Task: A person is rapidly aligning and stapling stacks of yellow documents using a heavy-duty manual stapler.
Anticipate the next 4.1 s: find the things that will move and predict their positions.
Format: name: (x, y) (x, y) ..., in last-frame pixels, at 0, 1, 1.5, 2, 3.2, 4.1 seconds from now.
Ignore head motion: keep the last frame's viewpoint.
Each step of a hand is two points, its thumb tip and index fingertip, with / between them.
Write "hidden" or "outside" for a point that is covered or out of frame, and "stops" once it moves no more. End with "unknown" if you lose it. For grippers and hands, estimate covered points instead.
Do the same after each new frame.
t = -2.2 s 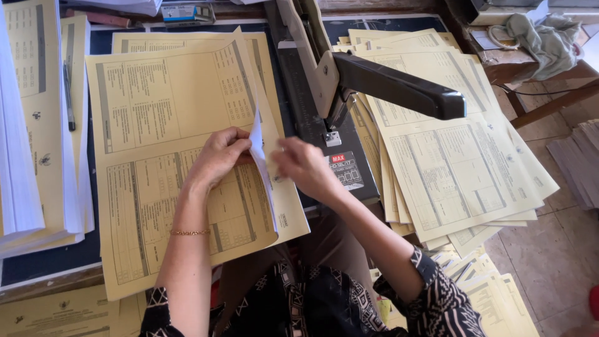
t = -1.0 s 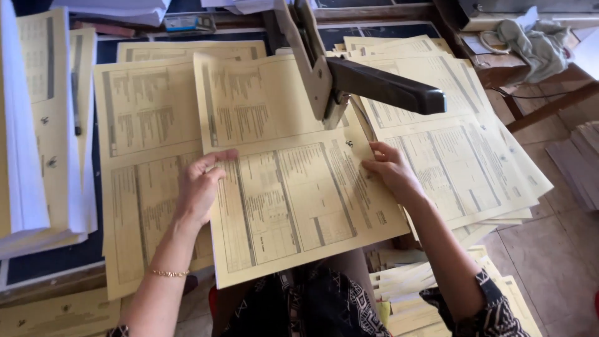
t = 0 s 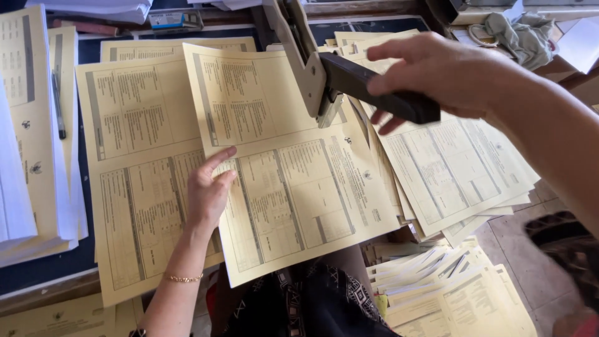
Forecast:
yellow document booklet: (292, 150) (288, 159) (345, 141) (357, 135) (345, 142) (355, 158)
heavy-duty stapler with black lever: (379, 88) (379, 87) (379, 87) (379, 87) (351, 117) (384, 83)
left hand: (235, 173)/(236, 149) (231, 172)/(197, 131) (292, 157)/(265, 119) (290, 154)/(265, 119) (295, 154)/(270, 120) (297, 173)/(272, 139)
right hand: (367, 96)/(359, 64) (362, 161)/(364, 159) (414, 148)/(418, 140) (434, 137)/(436, 135) (347, 156)/(347, 98) (395, 241)/(376, 257)

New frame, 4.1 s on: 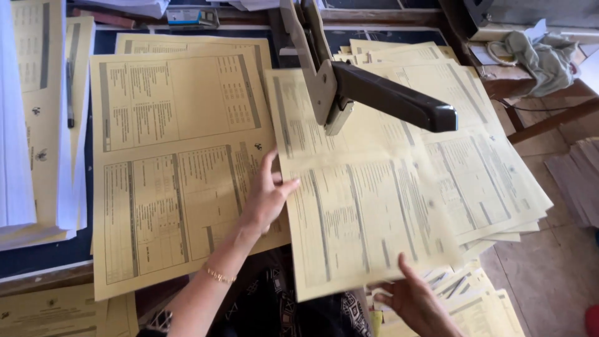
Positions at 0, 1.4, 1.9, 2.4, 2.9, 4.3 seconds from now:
yellow document booklet: (360, 168) (434, 141) stops
yellow document booklet: (183, 154) (189, 159) (177, 154) (178, 152) (176, 152) (164, 158)
left hand: (300, 180)/(277, 143) (256, 141)/(258, 150) (254, 134)/(256, 136) (249, 132)/(252, 134) (251, 135)/(253, 139) (234, 133)/(236, 134)
right hand: (395, 257)/(374, 271) (400, 276)/(402, 281) (274, 178)/(264, 168) (270, 164)/(262, 173) (281, 158)/(279, 149) (267, 145)/(270, 130)

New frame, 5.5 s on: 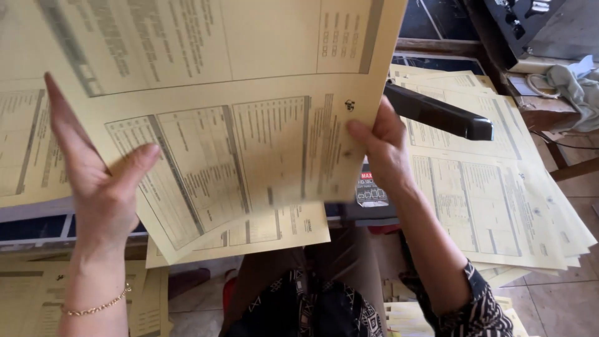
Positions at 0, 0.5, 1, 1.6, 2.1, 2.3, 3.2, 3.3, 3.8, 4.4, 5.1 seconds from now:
yellow document booklet: (463, 164) (463, 164) (474, 159) (508, 141) stops
yellow document booklet: (229, 98) (229, 160) (322, 168) (309, 163) (352, 165) (347, 159) (350, 164) (349, 162) (345, 163) (333, 161) (335, 161)
heavy-duty stapler with black lever: (431, 111) (431, 111) (431, 111) (431, 111) (431, 111) (431, 111) (431, 111) (431, 111) (431, 111) (409, 135) (419, 123)
left hand: (159, 146)/(72, 79) (162, 179)/(156, 168) (274, 181)/(266, 180) (266, 166)/(260, 166) (307, 162)/(299, 154) (305, 159)/(268, 121) (304, 155)/(274, 121) (303, 156)/(280, 118) (294, 161)/(290, 133) (284, 160)/(279, 131) (285, 161)/(259, 122)
right hand: (352, 129)/(349, 105) (335, 164)/(337, 152) (417, 193)/(420, 171) (378, 256)/(388, 271) (442, 242)/(433, 232) (437, 246)/(433, 237) (425, 226)/(421, 238) (427, 229)/(426, 245) (454, 83)/(442, 92) (402, 165)/(408, 114) (408, 137)/(412, 96)

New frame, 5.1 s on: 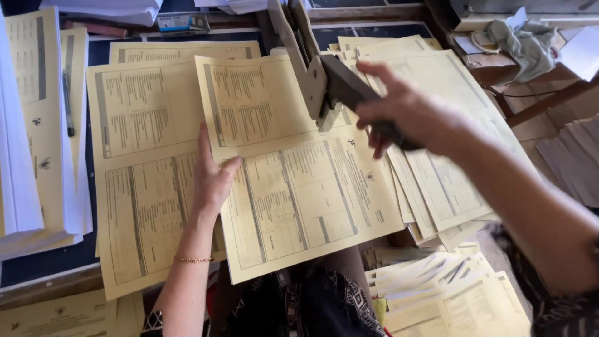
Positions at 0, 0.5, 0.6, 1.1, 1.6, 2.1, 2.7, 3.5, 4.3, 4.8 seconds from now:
yellow document booklet: (292, 152) (308, 154) (332, 148) (350, 137) (344, 140) (337, 142) (356, 134) (459, 139) (434, 127) (434, 127)
yellow document booklet: (164, 164) (164, 164) (164, 164) (164, 164) (164, 164) (164, 164) (164, 164) (189, 161) (215, 190) (252, 201)
heavy-duty stapler with black lever: (367, 101) (379, 90) (379, 90) (379, 90) (379, 90) (353, 121) (380, 89) stops
left hand: (240, 160)/(203, 122) (250, 153)/(213, 120) (268, 149)/(233, 115) (288, 145)/(267, 116) (290, 141)/(268, 114) (291, 146)/(268, 117) (294, 140)/(268, 115) (275, 254)/(278, 186) (272, 294)/(274, 249) (194, 225)/(168, 178)
right hand: (357, 118)/(355, 73) (378, 177)/(380, 155) (397, 173)/(400, 150) (422, 167)/(426, 144) (415, 54)/(401, 58) (344, 154)/(347, 99) (398, 125)/(367, 143) (502, 220)/(500, 224) (294, 197)/(284, 187) (333, 200)/(328, 194)

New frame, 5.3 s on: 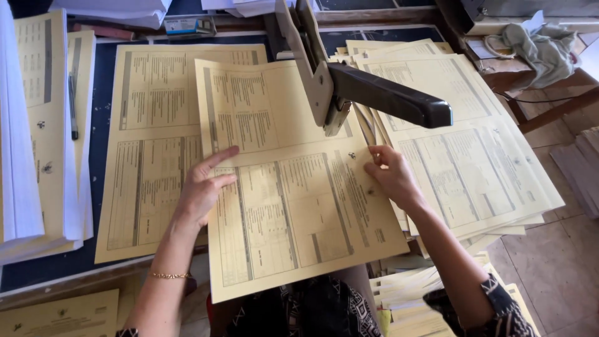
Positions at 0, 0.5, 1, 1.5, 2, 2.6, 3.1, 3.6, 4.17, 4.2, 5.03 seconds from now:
yellow document booklet: (292, 161) (291, 155) (287, 157) (292, 161) (351, 151) (364, 146) (348, 150) (352, 147) (356, 147) (358, 146) (450, 138)
yellow document booklet: (173, 140) (173, 140) (173, 140) (173, 140) (173, 140) (173, 140) (173, 140) (173, 140) (199, 137) (198, 135) (199, 147)
heavy-duty stapler with black lever: (389, 95) (389, 95) (348, 122) (388, 93) (388, 93) (388, 93) (371, 120) (365, 122) (389, 93) stops
left hand: (239, 172)/(243, 140) (240, 169)/(243, 138) (240, 171)/(240, 138) (236, 171)/(209, 123) (288, 162)/(252, 122) (299, 157)/(281, 121) (295, 158)/(279, 120) (293, 155)/(272, 120) (147, 138)/(88, 109) (150, 140)/(93, 115) (133, 147)/(121, 129)
right hand: (363, 165)/(368, 148) (402, 68)/(384, 70) (340, 173)/(351, 118) (382, 135)/(377, 141) (427, 178)/(429, 162) (444, 152)/(442, 139) (365, 137)/(360, 80) (350, 138)/(348, 85) (386, 242)/(363, 256) (389, 239)/(369, 255) (480, 243)/(483, 265)

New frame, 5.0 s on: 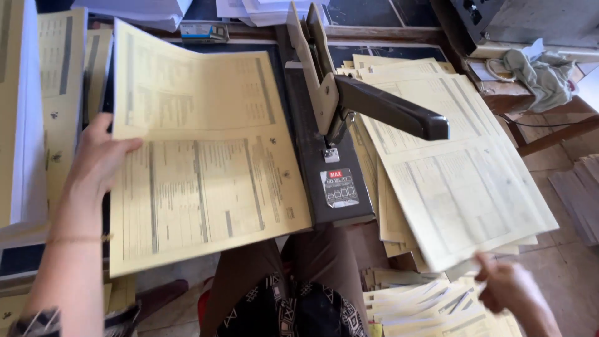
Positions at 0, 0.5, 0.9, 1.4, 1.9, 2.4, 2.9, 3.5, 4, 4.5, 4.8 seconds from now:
yellow document booklet: (206, 145) (116, 171) (85, 112) (138, 128) (298, 164) (312, 154) (296, 158) (286, 154) (291, 161) (356, 160) (367, 152)
heavy-duty stapler with black lever: (393, 108) (393, 108) (393, 108) (393, 108) (393, 108) (393, 108) (393, 108) (349, 120) (385, 105) stops
left hand: (142, 142)/(131, 123) outside unknown
right hand: (475, 260)/(477, 283) (250, 155)/(245, 146) (254, 80)/(259, 34) (275, 157)/(274, 144) (371, 196)/(377, 171) (380, 179)/(379, 160) (419, 107)/(406, 106) (343, 168)/(357, 115) (378, 120)/(371, 115) (422, 179)/(428, 152) (428, 171)/(432, 148)

